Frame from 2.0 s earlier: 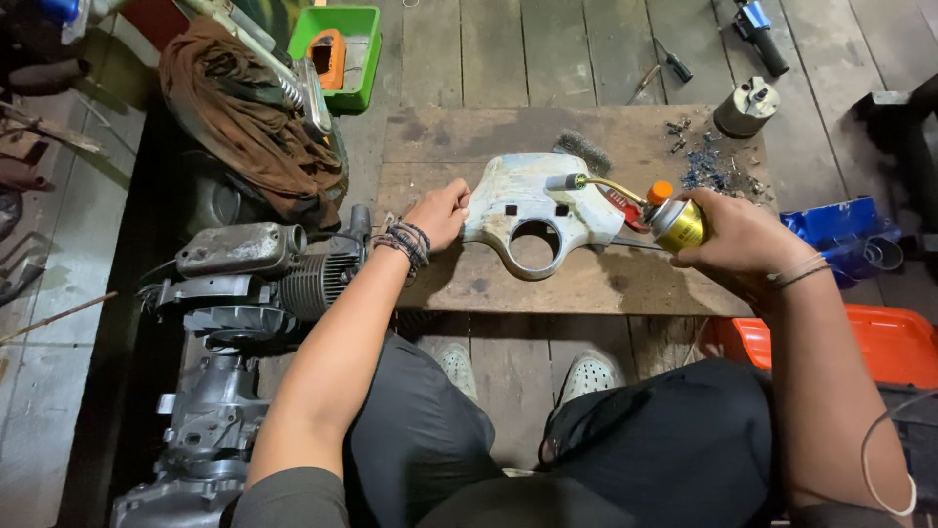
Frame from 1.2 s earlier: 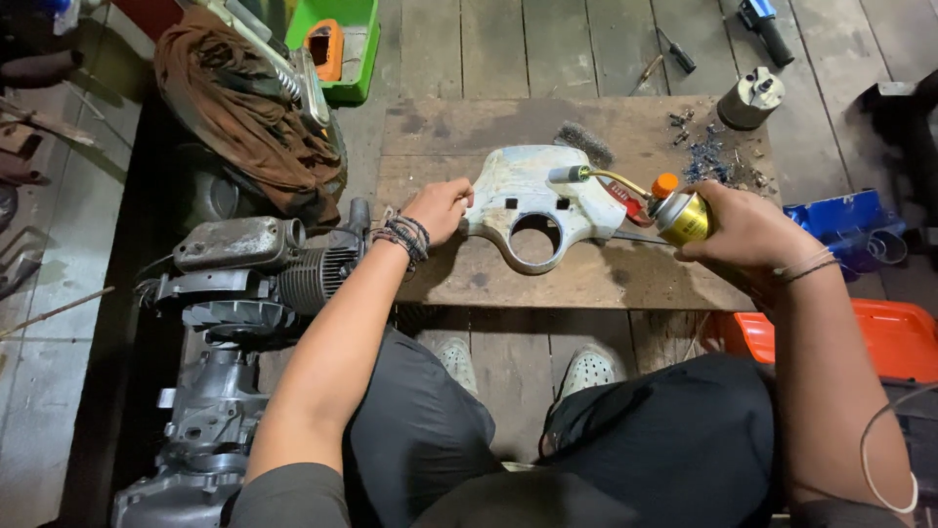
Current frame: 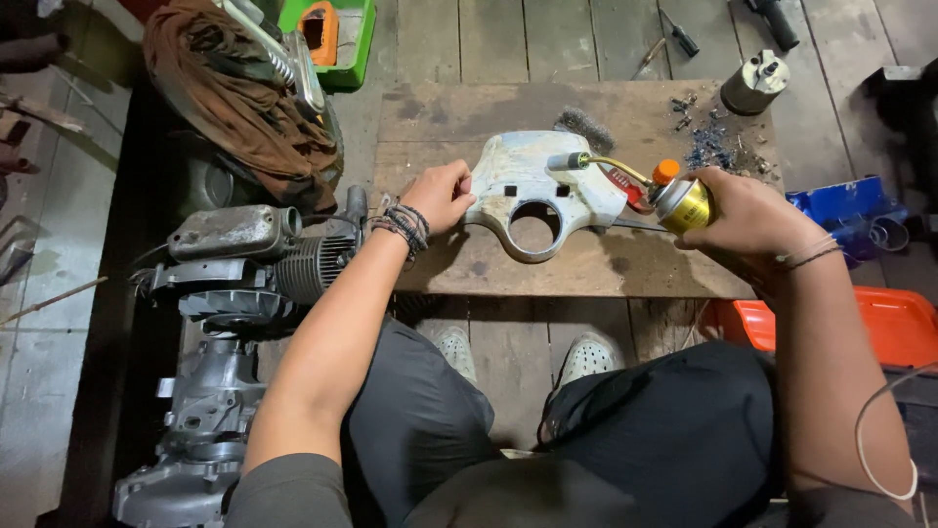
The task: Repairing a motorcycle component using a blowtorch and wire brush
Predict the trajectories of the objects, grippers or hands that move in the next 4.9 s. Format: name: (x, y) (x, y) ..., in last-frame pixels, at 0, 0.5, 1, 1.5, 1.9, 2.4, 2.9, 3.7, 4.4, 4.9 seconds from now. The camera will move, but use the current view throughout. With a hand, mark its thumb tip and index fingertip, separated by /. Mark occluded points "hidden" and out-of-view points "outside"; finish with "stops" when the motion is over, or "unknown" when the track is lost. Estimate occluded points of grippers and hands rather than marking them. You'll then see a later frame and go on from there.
left hand: (470, 197)/(461, 192) (470, 196)/(461, 192) (469, 195)/(465, 191) (471, 191)/(468, 193) (486, 190)/(483, 184) (508, 182)/(503, 179) (506, 184)/(500, 177) (488, 180)/(476, 176) (487, 183)/(476, 182) (488, 187)/(479, 185)

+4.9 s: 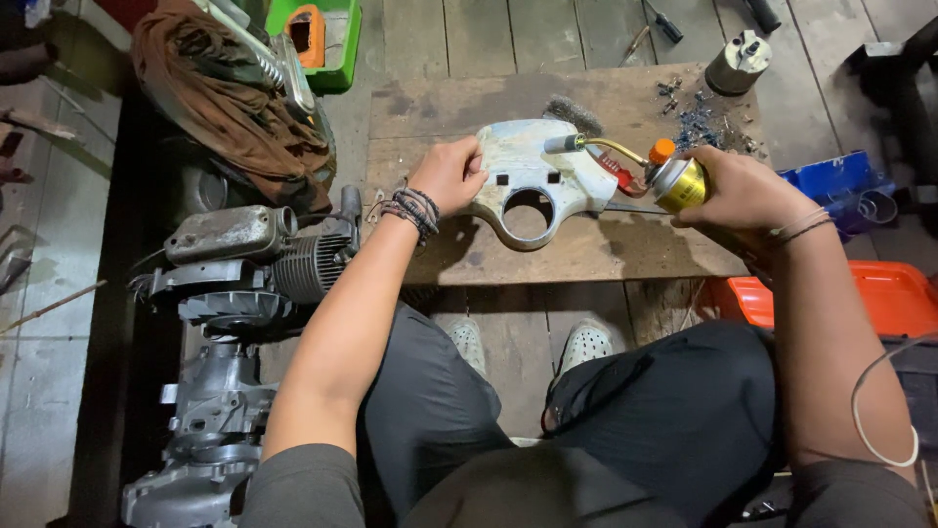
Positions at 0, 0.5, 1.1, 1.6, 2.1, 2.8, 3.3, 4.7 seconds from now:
yellow gas canister blowtorch: (679, 185) (680, 184) (681, 187) (673, 182) (648, 176) (632, 167) (653, 179) (651, 180)
white scooter handlebar cover: (528, 169) (528, 169) (528, 169) (506, 159) (499, 158) stops
left hand: (479, 173)/(470, 172) (505, 213)/(505, 211) (526, 241)/(519, 249) (501, 224)/(495, 239) (501, 238)/(499, 231) (430, 195)/(421, 205) (454, 189)/(442, 199) (464, 184)/(460, 190)
right hand: (677, 223)/(681, 161) (677, 224)/(681, 165) (676, 225)/(682, 171) (667, 221)/(672, 165) (644, 215)/(645, 153) (632, 208)/(634, 140) (655, 219)/(651, 158) (653, 219)/(649, 164)

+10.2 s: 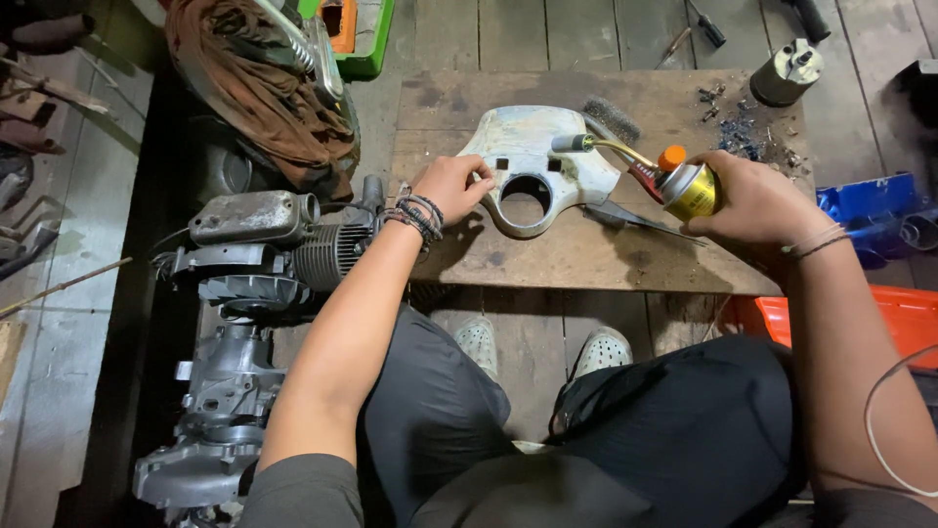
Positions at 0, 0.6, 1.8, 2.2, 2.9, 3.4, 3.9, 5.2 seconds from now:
yellow gas canister blowtorch: (690, 191) (688, 192) (689, 192) (690, 193) (637, 202) (621, 243) (538, 273) (473, 243)
left hand: (491, 182)/(487, 186) (491, 182)/(488, 186) (491, 183)/(487, 186) (490, 182)/(475, 188) (618, 209)/(613, 236) (611, 222)/(603, 246) (555, 225)/(561, 238) (485, 203)/(485, 220)
right hand: (686, 232)/(690, 168) (686, 236)/(686, 171) (685, 235)/(688, 171) (686, 234)/(689, 169) (618, 236)/(649, 168) (584, 249)/(627, 177) (525, 252)/(592, 172) (766, 246)/(783, 247)

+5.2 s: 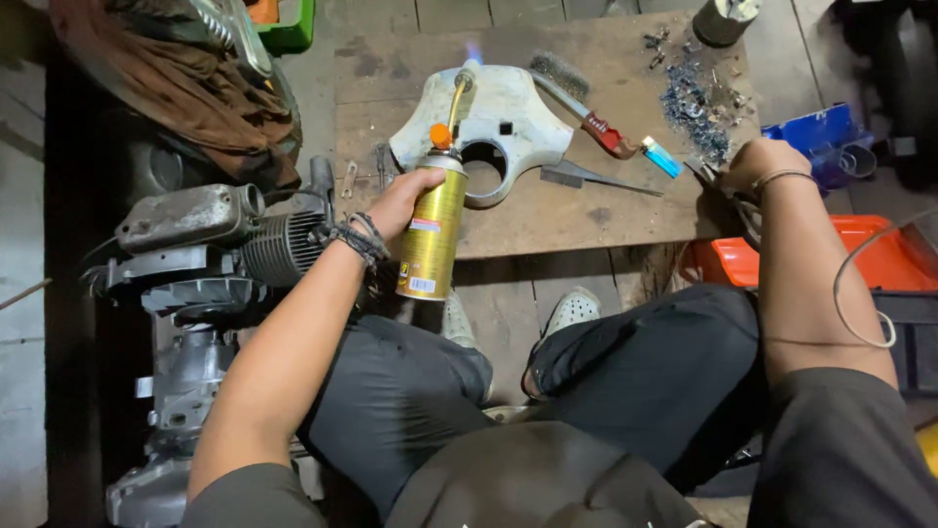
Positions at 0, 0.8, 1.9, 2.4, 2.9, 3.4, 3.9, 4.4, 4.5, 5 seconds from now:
yellow gas canister blowtorch: (434, 217) (442, 214) (403, 218) (395, 193) (389, 171) (397, 165) (402, 163) (407, 165) (406, 163) (402, 155)
black-handled pliers: (737, 205) (737, 205) (737, 205) (737, 205) (716, 204) stops
left hand: (440, 173)/(443, 191) (447, 171)/(451, 187) (417, 179)/(426, 180) (431, 187)/(404, 159) (417, 191)/(395, 164) (422, 187)/(398, 166) (427, 186)/(403, 163) (432, 191)/(409, 160) (432, 188)/(409, 158) (433, 182)/(408, 151)
right hand: (720, 186)/(736, 186) (685, 186)/(708, 178) (721, 181)/(732, 195) (719, 196)/(724, 201) (728, 192)/(730, 207) (722, 186)/(724, 198) (710, 194)/(714, 201) (697, 201)/(701, 186) (681, 195)/(690, 183) (683, 196)/(695, 184)

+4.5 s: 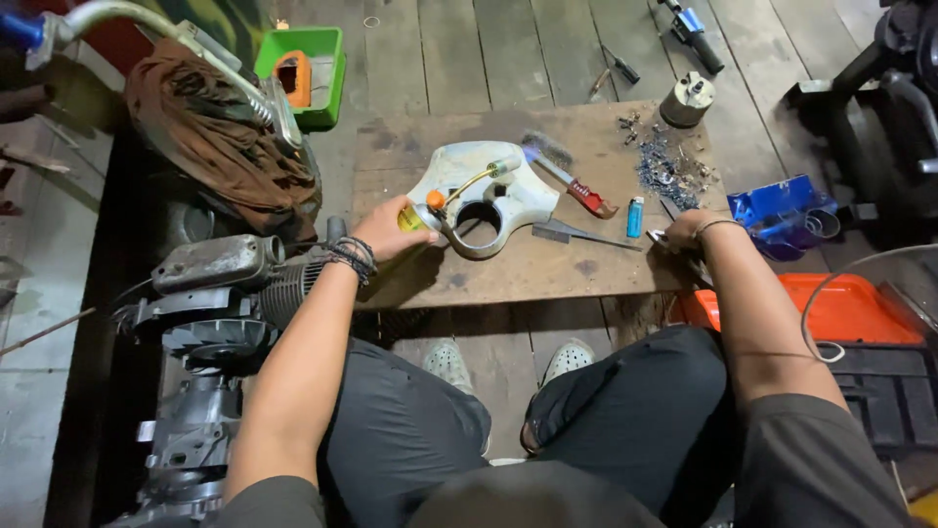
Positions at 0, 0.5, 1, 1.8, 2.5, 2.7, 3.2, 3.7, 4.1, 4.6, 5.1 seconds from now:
yellow gas canister blowtorch: (415, 219) (412, 211) (406, 210) (371, 223) (391, 241) (396, 255) (418, 266) (431, 263) (433, 274) (419, 278) (417, 279)
flat metal scraper blade: (671, 210) (658, 205) (635, 207) (468, 172) (486, 160) (473, 153) (491, 200) (502, 186) (499, 186) (496, 187) (483, 202)
left hand: (437, 239)/(418, 215) (437, 234)/(417, 209) (425, 227)/(406, 209) (390, 239)/(371, 221) (415, 255)/(391, 241) (421, 266)/(397, 254) (442, 271)/(414, 257) (460, 257)/(427, 253) (461, 274)/(430, 267) (446, 283)/(413, 271) (443, 284)/(411, 271)
right hand: (665, 253)/(673, 243) (666, 254)/(678, 244) (672, 199)/(688, 197) (565, 148)/(574, 167) (565, 184)/(571, 174) (552, 183)/(559, 172) (555, 205)/(562, 191) (544, 178)/(549, 169) (553, 196)/(556, 187) (551, 197)/(557, 186) (543, 207)/(541, 197)

